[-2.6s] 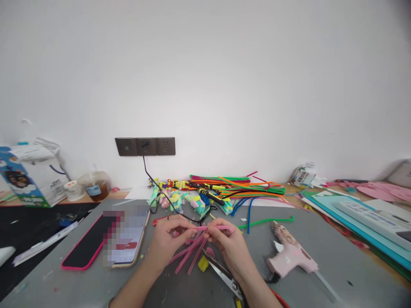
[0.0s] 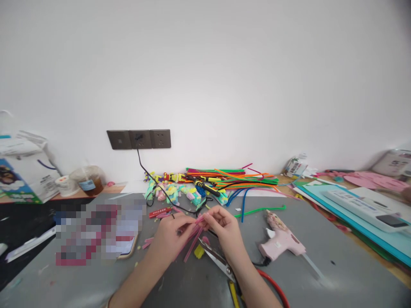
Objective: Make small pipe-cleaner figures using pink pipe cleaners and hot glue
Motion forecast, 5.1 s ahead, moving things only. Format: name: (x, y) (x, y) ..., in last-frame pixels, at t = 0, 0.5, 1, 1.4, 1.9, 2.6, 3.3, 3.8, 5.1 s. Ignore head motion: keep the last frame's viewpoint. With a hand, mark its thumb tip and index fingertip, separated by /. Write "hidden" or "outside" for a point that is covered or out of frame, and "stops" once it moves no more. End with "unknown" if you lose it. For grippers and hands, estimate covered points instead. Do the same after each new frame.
pink pipe cleaner: (199, 222) (197, 233) (196, 248) (195, 244) (196, 235) (199, 223) (200, 223) (197, 224) (188, 214)
left hand: (194, 224)/(201, 226) (195, 236)/(194, 244) (190, 250)/(191, 255) (193, 250)/(194, 253) (195, 239)/(193, 245) (199, 225)/(197, 227) (203, 225)/(200, 233) (203, 226)/(189, 228) (184, 216)/(187, 217)
right hand: (203, 213)/(206, 219) (205, 231)/(203, 231) (201, 248)/(205, 243) (200, 238)/(205, 239) (198, 232)/(199, 232) (201, 217)/(198, 220) (202, 222)/(201, 222) (202, 225)/(200, 226) (203, 217)/(200, 216)

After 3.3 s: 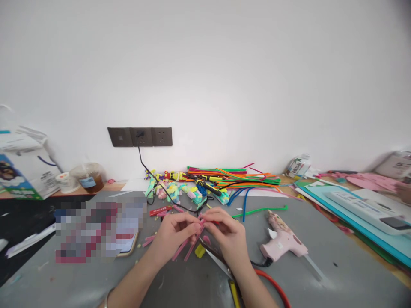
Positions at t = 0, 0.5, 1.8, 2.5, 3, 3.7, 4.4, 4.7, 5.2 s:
pink pipe cleaner: (202, 222) (199, 224) (190, 213) (178, 215) (177, 215) hidden hidden hidden hidden
pink pipe cleaner: hidden hidden hidden hidden hidden (207, 221) (221, 222) (217, 220) (217, 223)
left hand: (204, 224)/(201, 232) (204, 225)/(190, 227) (186, 215)/(188, 216) (181, 217)/(175, 225) (169, 224)/(173, 220) (192, 222)/(188, 223) (178, 224)/(179, 228) (189, 224)/(188, 226) (196, 223)/(195, 222)
right hand: (203, 221)/(203, 222) (204, 224)/(202, 225) (204, 216)/(201, 215) (205, 214)/(200, 212) (206, 213)/(201, 211) (208, 214)/(197, 221) (202, 216)/(204, 219) (201, 219)/(204, 223) (201, 221)/(204, 228)

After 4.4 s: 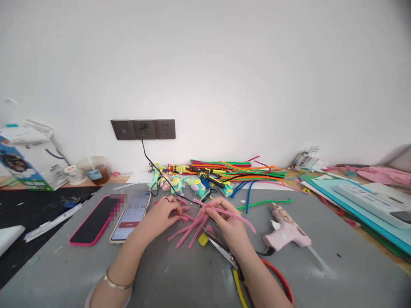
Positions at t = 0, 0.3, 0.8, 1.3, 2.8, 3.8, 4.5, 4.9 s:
pink pipe cleaner: (224, 212) (220, 210) (220, 213) (218, 217) (210, 213) (210, 210) (208, 217) (205, 215)
left hand: (182, 214)/(183, 218) (193, 214)/(192, 216) (200, 214)/(198, 213) (199, 210)/(197, 215) (205, 222)/(195, 231) (201, 213)/(202, 218) (205, 210)/(203, 217) (204, 206)/(203, 214)
right hand: (206, 207)/(208, 209) (205, 209)/(207, 213) (204, 211)/(208, 218) (205, 215)/(206, 218) (208, 214)/(208, 215) (209, 208)/(211, 209) (204, 217)/(206, 221) (204, 216)/(203, 217)

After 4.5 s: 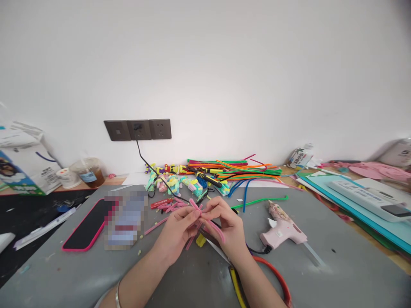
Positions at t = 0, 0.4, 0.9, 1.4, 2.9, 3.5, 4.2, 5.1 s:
pink pipe cleaner: (204, 217) (201, 215) (202, 220) (205, 220) (201, 211) (201, 217) (181, 203) hidden
left hand: (201, 211)/(200, 218) (200, 207)/(199, 215) (208, 223)/(204, 230) (208, 234)/(205, 239) (205, 213)/(202, 218) (204, 218)/(201, 223) (184, 202)/(183, 210) (181, 200)/(180, 203)
right hand: (201, 218)/(202, 222) (201, 217)/(199, 218) (205, 219)/(203, 223) (201, 220)/(202, 211) (206, 210)/(199, 207) (202, 215)/(200, 216) (201, 210)/(194, 212) (210, 203)/(204, 205)

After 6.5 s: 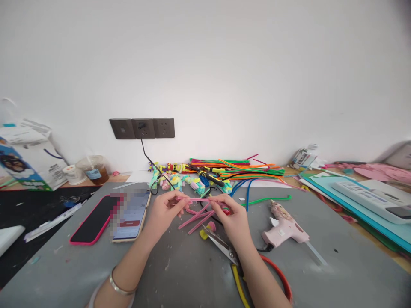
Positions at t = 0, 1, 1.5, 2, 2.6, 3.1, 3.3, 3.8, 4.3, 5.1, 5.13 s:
pink pipe cleaner: (205, 200) (219, 210) (216, 212) (216, 212) (209, 214) (210, 210) (210, 209) (210, 206) (208, 210) (207, 213) (208, 213)
left hand: (189, 198)/(189, 203) (202, 210)/(202, 214) (205, 212)/(202, 218) (198, 208)/(200, 209) (210, 230)/(203, 237) (209, 225)/(210, 231) (207, 221)/(212, 230) (201, 213)/(208, 223) (204, 207)/(203, 210) (206, 211)/(202, 216) (205, 209)/(202, 216)
right hand: (211, 201)/(209, 201) (206, 208)/(206, 214) (207, 215)/(206, 221) (205, 210)/(209, 214) (209, 211)/(206, 213) (209, 206)/(211, 206) (210, 205)/(213, 206) (212, 204)/(214, 204) (206, 211)/(209, 214) (206, 215)/(206, 218) (206, 215)/(205, 217)

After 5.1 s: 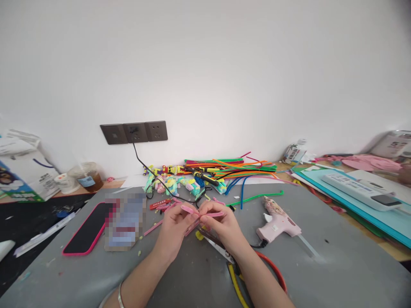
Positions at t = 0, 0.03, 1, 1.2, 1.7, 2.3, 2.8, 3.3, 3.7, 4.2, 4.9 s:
left hand: (199, 212)/(196, 218) (198, 211)/(196, 217) (207, 232)/(197, 239) (204, 227)/(198, 235) (197, 219)/(200, 223) (191, 217)/(196, 224) (197, 215)/(197, 221) (197, 213)/(198, 217) (196, 214)/(195, 218) (196, 214)/(200, 219) (195, 214)/(189, 219)
right hand: (199, 216)/(200, 219) (199, 216)/(200, 218) (199, 225)/(193, 219) (199, 220)/(199, 222) (199, 211)/(204, 214) (200, 212)/(200, 212) (200, 210)/(200, 210) (201, 210)/(195, 206) (199, 210)/(195, 205) (200, 211)/(195, 207) (198, 211)/(196, 217)

